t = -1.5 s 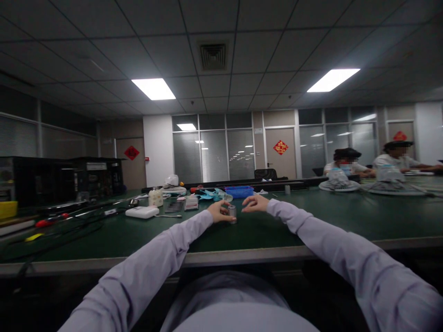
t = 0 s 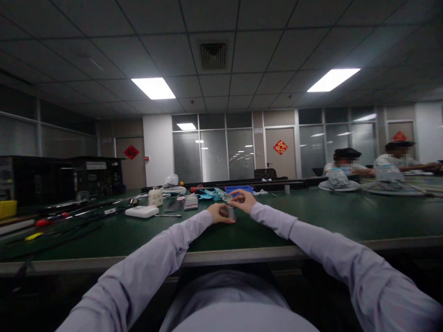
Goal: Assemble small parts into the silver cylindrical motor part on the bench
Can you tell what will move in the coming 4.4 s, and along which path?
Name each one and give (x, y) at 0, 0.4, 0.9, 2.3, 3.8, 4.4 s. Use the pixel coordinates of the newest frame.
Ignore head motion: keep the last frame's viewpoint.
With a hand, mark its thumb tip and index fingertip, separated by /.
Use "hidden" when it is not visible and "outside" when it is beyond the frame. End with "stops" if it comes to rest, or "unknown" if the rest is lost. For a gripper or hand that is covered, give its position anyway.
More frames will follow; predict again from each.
left hand: (230, 214)/(230, 211) (231, 213)/(230, 210) (227, 200)/(224, 197) (221, 203)/(221, 201) (215, 189)/(212, 187) (215, 190)/(212, 189)

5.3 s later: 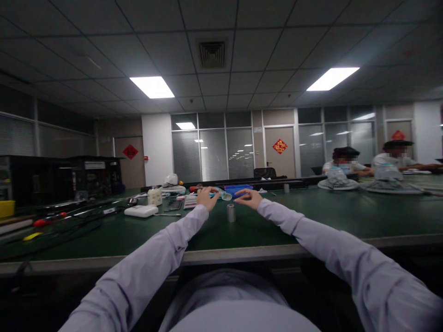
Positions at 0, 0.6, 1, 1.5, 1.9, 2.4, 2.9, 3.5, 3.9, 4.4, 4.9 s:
left hand: (219, 193)/(216, 191) (230, 211)/(230, 209) (231, 210)/(230, 209) (230, 209)/(229, 209) (231, 210)/(230, 210) stops
right hand: (236, 198)/(235, 196) (239, 212)/(237, 212) (237, 210)/(237, 210) (238, 210)/(238, 211) (239, 206)/(238, 208) (231, 195)/(230, 195) (230, 197)/(231, 199) (243, 199)/(241, 199) (242, 210)/(241, 211) (230, 194)/(231, 195) (231, 198)/(231, 199)

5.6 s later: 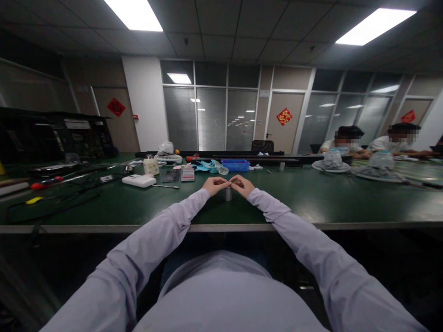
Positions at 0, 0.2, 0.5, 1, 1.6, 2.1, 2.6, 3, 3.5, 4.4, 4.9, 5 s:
left hand: (228, 182)/(228, 181) (226, 181)/(227, 180) (227, 183)/(228, 182) (218, 187)/(219, 186) (220, 188)/(220, 188) (227, 181)/(227, 181) (225, 180)/(225, 178) (222, 179)/(222, 178) (224, 179)/(224, 176) (219, 189)/(219, 189) (224, 181)/(223, 180) (226, 180)/(225, 179)
right hand: (229, 184)/(228, 182) (228, 185)/(227, 185) (227, 190)/(227, 190) (227, 191)/(227, 191) (227, 192)/(227, 191) (227, 192)/(228, 191) (228, 184)/(228, 183) stops

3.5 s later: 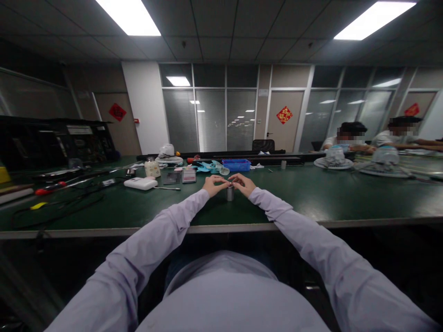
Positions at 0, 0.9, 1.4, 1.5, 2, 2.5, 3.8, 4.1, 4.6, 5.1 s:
left hand: (224, 179)/(225, 176) (219, 190)/(220, 190) (224, 181)/(224, 180) (226, 180)/(226, 179) (227, 182)/(227, 180) (227, 180)/(227, 178) (227, 179)/(226, 178) (227, 179)/(227, 177) (223, 176)/(223, 174) (223, 179)/(222, 177)

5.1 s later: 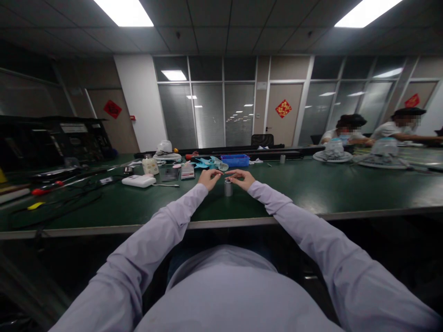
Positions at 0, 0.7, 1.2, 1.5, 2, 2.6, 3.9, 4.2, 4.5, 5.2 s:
left hand: (221, 175)/(220, 172) (225, 179)/(223, 178) (224, 178)/(223, 178) (223, 178)/(223, 178) (217, 214)/(221, 209) (226, 204)/(224, 205) (223, 177)/(224, 175) (232, 195)/(226, 179) (232, 197)/(227, 182) (227, 188)/(225, 184)
right hand: (228, 177)/(225, 174) (227, 176)/(226, 173) (227, 176)/(227, 175) (231, 172)/(230, 170) (232, 171)/(232, 170) (232, 171)/(231, 170) (228, 178)/(228, 178) (227, 179)/(227, 180) (234, 177)/(234, 177) (231, 189)/(231, 182)

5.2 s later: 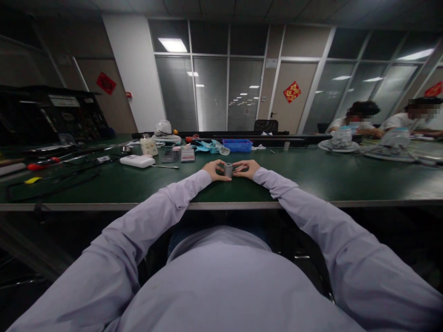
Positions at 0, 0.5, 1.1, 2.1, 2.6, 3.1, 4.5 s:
right hand: (232, 172)/(232, 165) (228, 162)/(228, 154) (227, 159)/(227, 156) (237, 171)/(236, 170) (232, 160)/(235, 154) (229, 161)/(232, 155) (233, 155)/(235, 157)

